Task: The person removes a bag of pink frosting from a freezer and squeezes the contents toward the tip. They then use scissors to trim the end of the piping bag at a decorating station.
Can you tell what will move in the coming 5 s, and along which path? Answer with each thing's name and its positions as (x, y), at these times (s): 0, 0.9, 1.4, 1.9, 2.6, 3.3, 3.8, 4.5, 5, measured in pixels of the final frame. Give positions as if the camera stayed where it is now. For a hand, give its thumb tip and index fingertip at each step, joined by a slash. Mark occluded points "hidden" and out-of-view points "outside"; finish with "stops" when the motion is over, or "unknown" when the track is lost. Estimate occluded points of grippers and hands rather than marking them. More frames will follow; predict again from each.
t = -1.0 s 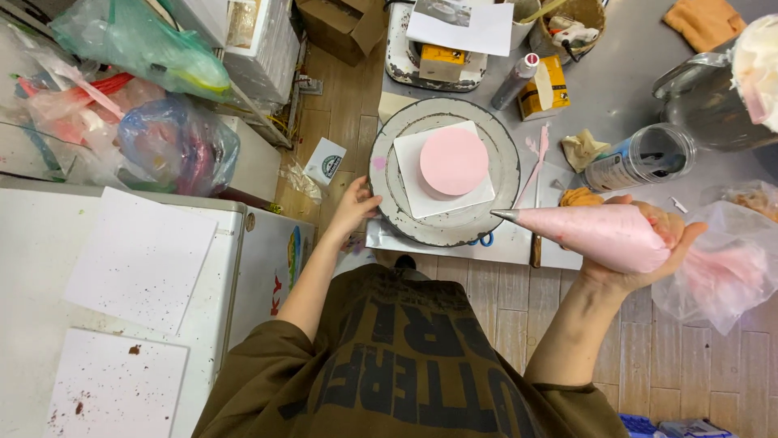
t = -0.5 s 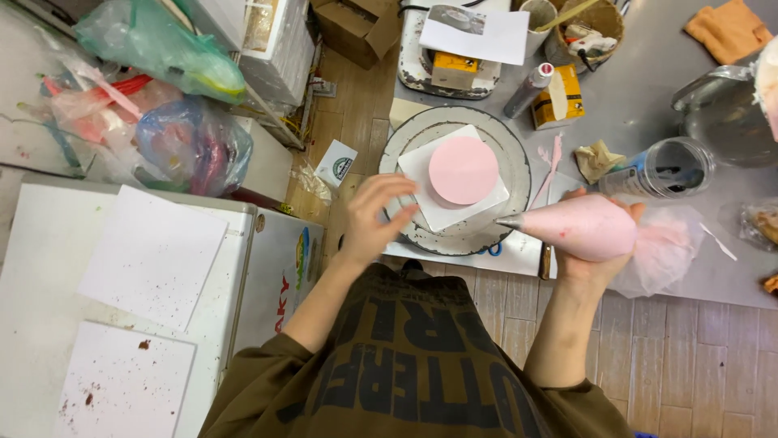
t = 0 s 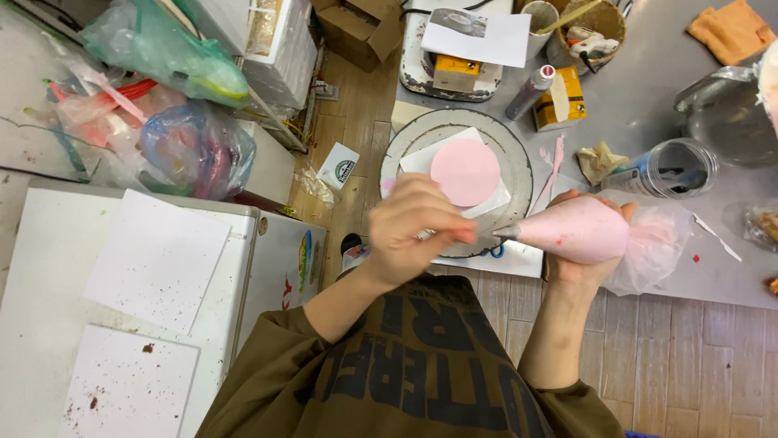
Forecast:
pink frosting bag: (583, 230) (299, 217) (119, 221) (53, 243) (132, 238) stops
clear piping bag with metal tip: (574, 230) (322, 199) (163, 238) (9, 272) (16, 163) (361, 128) (605, 178) (604, 175) (591, 131)
left hand: (472, 236)/(468, 225) (299, 261)/(266, 229) (181, 283)/(168, 268) (74, 303)/(87, 291) (127, 256)/(101, 227) (189, 190)/(178, 168) (472, 145)/(476, 135) (564, 172)/(579, 135) (472, 148)/(465, 134)
right hand: (637, 210)/(608, 214) (364, 225)/(386, 110) outside outside (42, 188)/(52, 148) (357, 180)/(360, 114) (608, 201)/(568, 148) (609, 182)/(583, 160) (601, 146)/(583, 123)

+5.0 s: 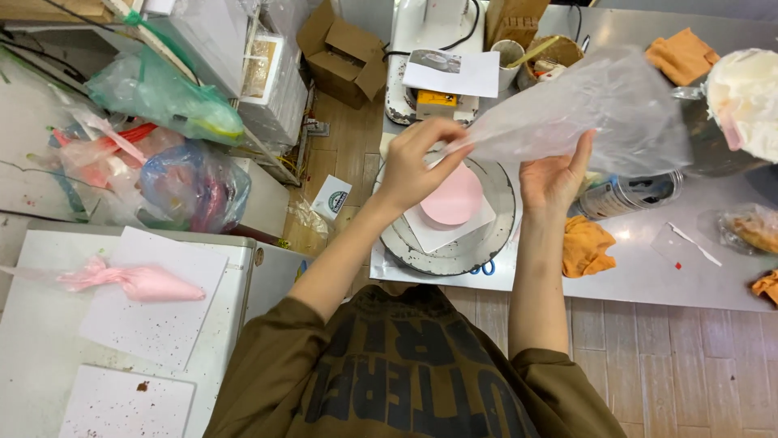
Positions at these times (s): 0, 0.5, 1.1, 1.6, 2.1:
clear piping bag with metal tip: (577, 119) (250, 124) (219, 134) (254, 145) (264, 112)
left hand: (467, 148)/(458, 136) (272, 201)/(249, 160) (201, 223)/(176, 200) (232, 201)/(228, 192) (265, 180)/(265, 163)
right hand: (590, 133)/(569, 114) (255, 176)/(255, 119) (186, 186)/(184, 136) (227, 78)/(205, 58) (402, 101)/(393, 102)

